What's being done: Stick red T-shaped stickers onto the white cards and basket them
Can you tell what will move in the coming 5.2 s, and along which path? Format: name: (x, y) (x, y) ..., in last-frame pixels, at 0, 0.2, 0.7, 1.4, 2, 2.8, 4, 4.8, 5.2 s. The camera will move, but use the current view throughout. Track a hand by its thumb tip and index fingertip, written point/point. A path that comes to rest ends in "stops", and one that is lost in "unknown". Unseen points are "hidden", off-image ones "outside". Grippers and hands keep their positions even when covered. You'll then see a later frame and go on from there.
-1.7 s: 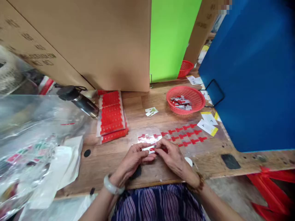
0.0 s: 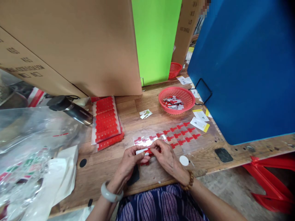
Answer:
white card: (143, 151) (142, 151) (152, 131) hidden hidden hidden hidden hidden hidden
white card: (148, 115) (148, 115) (148, 115) (144, 116) (143, 124) (131, 135) (131, 134) (142, 151) (144, 153)
white card: (144, 116) (144, 116) (144, 116) (143, 117) (144, 126) (149, 129) stops
white card: (144, 112) (144, 112) (144, 112) (144, 112) (142, 123) stops
red T-shaped sticker: (148, 151) (148, 151) (157, 134) hidden hidden hidden hidden hidden hidden
red T-shaped sticker: hidden hidden hidden hidden hidden hidden (137, 146) (145, 153) (146, 154)
left hand: (149, 153)/(146, 148) (148, 154)/(146, 149) (146, 146)/(144, 141) (147, 148)/(144, 145) (146, 147)/(143, 144) (132, 134)/(129, 133) (133, 134)/(130, 133) (138, 151)/(139, 147) (144, 152)/(143, 149)
right hand: (153, 149)/(152, 152) (154, 147)/(153, 139) (158, 131)/(161, 135) (147, 115)/(145, 116) (147, 124)/(146, 126) (142, 138)/(140, 139) (140, 146)/(140, 148) (148, 150)/(151, 151) (153, 153)/(153, 156)

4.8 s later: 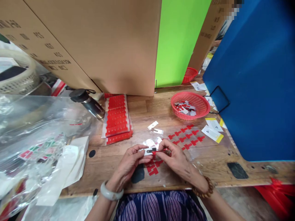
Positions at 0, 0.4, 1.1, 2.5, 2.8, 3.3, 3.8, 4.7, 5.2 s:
left hand: (147, 151)/(147, 147) (154, 153)/(152, 150) (154, 152)/(153, 149) (156, 150)/(153, 147) (155, 150)/(153, 147) (157, 151)/(155, 148) (157, 151)/(156, 147) (157, 150)/(155, 148) (159, 154)/(155, 148)
right hand: (158, 151)/(160, 153) (162, 155)/(162, 158) (163, 155)/(161, 159) (163, 155)/(162, 158) (165, 154)/(165, 159) (164, 154)/(164, 157) stops

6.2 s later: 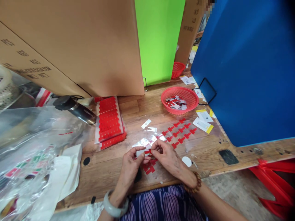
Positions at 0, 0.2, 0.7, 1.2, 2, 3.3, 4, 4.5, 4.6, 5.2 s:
white card: (152, 129) (152, 129) (152, 129) (152, 129) (152, 129) (147, 127) (142, 143) (141, 134) (141, 132) (138, 133)
left hand: (148, 153)/(145, 148) (147, 150)/(144, 147) (148, 152)/(144, 147) (147, 153)/(144, 148) (150, 153)/(147, 149) (145, 142)/(143, 139) (143, 147)/(143, 148) (144, 134)/(142, 135) (143, 131)/(142, 133) (139, 132)/(138, 135)
right hand: (154, 150)/(153, 151) (153, 151)/(151, 153) (154, 150)/(153, 151) (152, 151)/(150, 153) (147, 151)/(149, 153) (146, 127)/(142, 124) (144, 142)/(142, 139) (158, 131)/(157, 129) (158, 133)/(156, 132) (149, 141)/(147, 141)

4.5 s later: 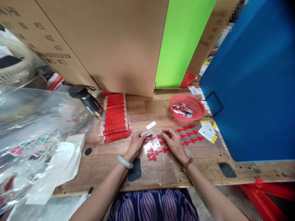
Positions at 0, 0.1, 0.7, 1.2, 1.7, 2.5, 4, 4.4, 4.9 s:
white card: (145, 134) (145, 132) (142, 132) (142, 132) (142, 134) (145, 142) (148, 149) stops
red T-shaped sticker: hidden hidden hidden hidden (148, 144) (153, 145) (152, 149) stops
left hand: (148, 134)/(147, 135) (148, 131)/(147, 133) (145, 132)/(142, 134) (143, 133)/(142, 135) (143, 133)/(143, 136) (145, 143)/(145, 142) (151, 153)/(153, 147) (151, 153)/(153, 147) (154, 149)/(152, 147)
right hand: (163, 134)/(162, 132) (163, 136)/(161, 134) (152, 142)/(150, 142) (153, 142)/(149, 144) (151, 145)/(151, 148) (157, 144)/(159, 146) (156, 149)/(157, 150) stops

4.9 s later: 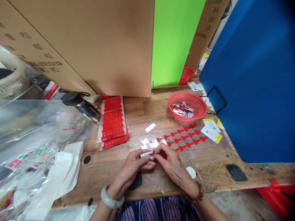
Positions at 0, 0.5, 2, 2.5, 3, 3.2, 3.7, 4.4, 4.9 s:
white card: (147, 154) (146, 154) (146, 155) (184, 109) hidden hidden hidden hidden hidden
white card: (150, 128) (150, 128) (150, 128) (150, 128) (150, 130) (147, 140) (139, 146) (144, 145) (145, 146)
left hand: (153, 156)/(152, 152) (153, 154)/(149, 150) (153, 155)/(150, 152) (152, 153)/(149, 149) (152, 152)/(149, 151) (141, 143)/(147, 147) (144, 146)/(140, 143) (149, 145)/(145, 143) (149, 145)/(145, 143)
right hand: (156, 154)/(156, 157) (156, 155)/(155, 157) (150, 153)/(152, 156) (160, 121)/(159, 119) (156, 128)/(154, 129) (156, 137)/(154, 140) (155, 155)/(152, 157) (155, 155)/(150, 157) (156, 158)/(154, 162)

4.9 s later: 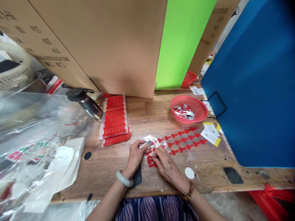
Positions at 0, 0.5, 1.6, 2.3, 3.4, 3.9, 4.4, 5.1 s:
white card: (146, 145) (145, 145) (148, 153) (149, 154) (148, 153) (148, 154) (148, 154) (149, 161)
red T-shaped sticker: hidden (152, 153) (152, 154) (152, 154) (153, 154) (153, 155) (152, 155) (155, 160)
left hand: (150, 144)/(146, 143) (150, 145)/(146, 142) (152, 159)/(152, 150) (155, 160)/(154, 150) (155, 156)/(152, 151) (155, 157)/(152, 152) (155, 156)/(153, 152) (155, 166)/(152, 157)
right hand: (156, 157)/(154, 161) (156, 157)/(152, 158) (158, 154)/(159, 157) (159, 155)/(158, 158) (158, 155)/(156, 157) (157, 154)/(156, 156) (158, 155)/(154, 157) (160, 152)/(157, 159)

